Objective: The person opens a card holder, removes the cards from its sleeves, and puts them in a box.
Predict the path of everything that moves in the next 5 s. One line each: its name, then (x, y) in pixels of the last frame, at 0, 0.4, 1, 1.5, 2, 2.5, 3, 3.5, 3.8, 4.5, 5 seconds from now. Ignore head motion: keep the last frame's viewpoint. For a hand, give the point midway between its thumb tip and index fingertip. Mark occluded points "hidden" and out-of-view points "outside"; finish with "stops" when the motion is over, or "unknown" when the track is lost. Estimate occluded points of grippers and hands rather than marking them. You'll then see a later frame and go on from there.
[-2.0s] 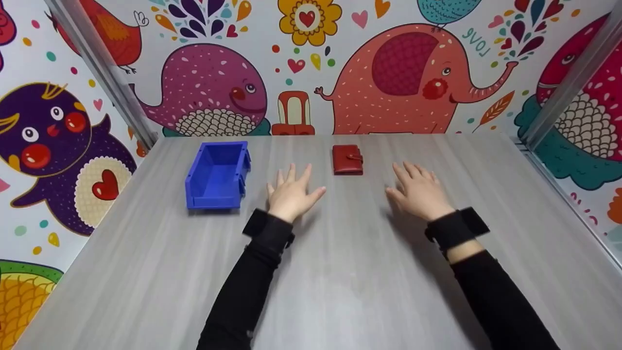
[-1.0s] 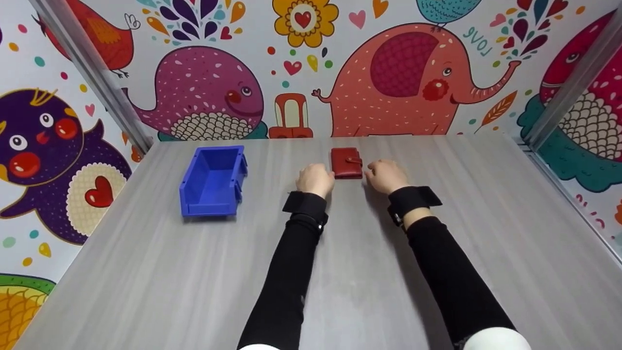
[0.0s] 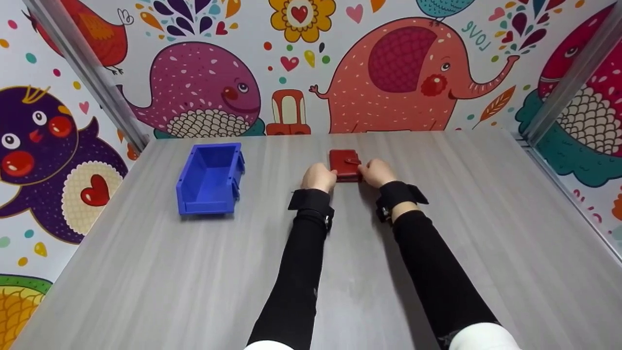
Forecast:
red leather card holder: (344, 164) (344, 167) (347, 175) (348, 199) (346, 213) stops
left hand: (333, 178) (335, 181) (336, 190) (334, 215) (335, 234) (333, 236) (333, 226) stops
right hand: (362, 176) (363, 177) (366, 185) (366, 211) (366, 228) (366, 232) (367, 221) (352, 216) stops

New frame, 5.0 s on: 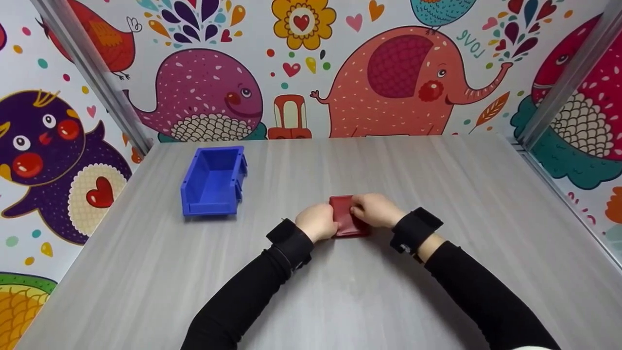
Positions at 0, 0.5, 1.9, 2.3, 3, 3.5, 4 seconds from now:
left hand: (335, 228) (335, 228) (336, 229) (336, 229) (335, 229) (335, 225) (353, 227)
right hand: (354, 215) (356, 214) (382, 211) (380, 218) stops

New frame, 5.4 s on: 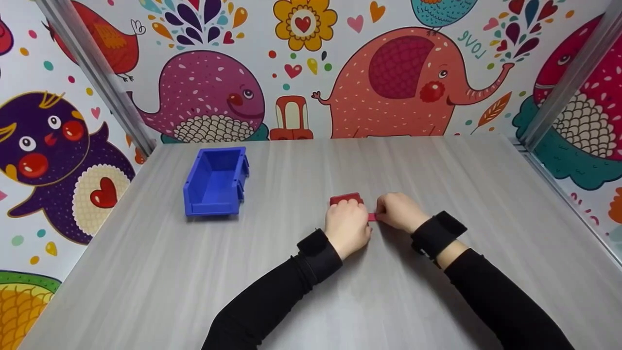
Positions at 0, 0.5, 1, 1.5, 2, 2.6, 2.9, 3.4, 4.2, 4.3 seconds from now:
red leather card holder: (350, 202) (360, 214) (350, 216) (344, 217) (340, 217) (336, 217) stops
left hand: (363, 227) (354, 219) (338, 220) (322, 225) (312, 229) (304, 234) (302, 237) stops

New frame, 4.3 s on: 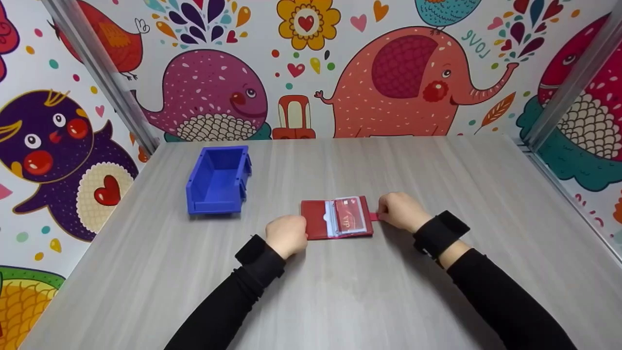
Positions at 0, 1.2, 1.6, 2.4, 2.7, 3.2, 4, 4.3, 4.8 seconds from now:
left hand: (302, 240) (302, 239) (302, 240) (302, 240) (302, 240) (302, 239) (317, 224) (325, 223) (332, 222)
right hand: (382, 220) (367, 215) (358, 215) stops

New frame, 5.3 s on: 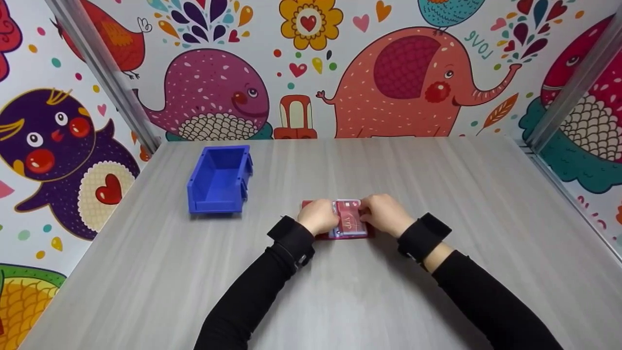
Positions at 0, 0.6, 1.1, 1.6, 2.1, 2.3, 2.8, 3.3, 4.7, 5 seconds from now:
red VIP card: (350, 217) (350, 217) (349, 217) (346, 216) (342, 215) (340, 215) (337, 214) (326, 210) (234, 166) (220, 165)
left hand: (332, 224) (336, 223) (335, 222) (333, 221) (325, 222) (323, 222) (319, 221) (310, 217) (219, 177) (203, 177)

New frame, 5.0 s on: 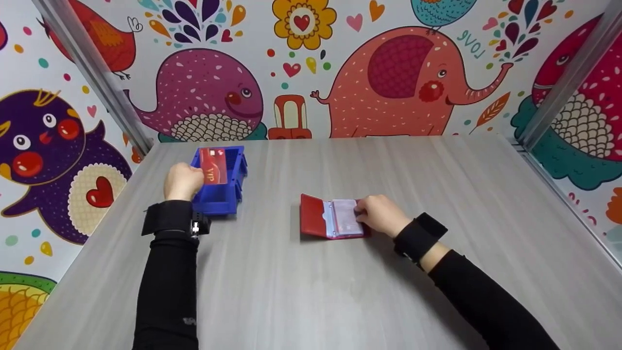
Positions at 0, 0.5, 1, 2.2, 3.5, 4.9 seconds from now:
red VIP card: (214, 166) (210, 172) (217, 180) hidden (214, 191) (214, 191)
left hand: (196, 179) (195, 184) (201, 184) (240, 181) (302, 221) (300, 228)

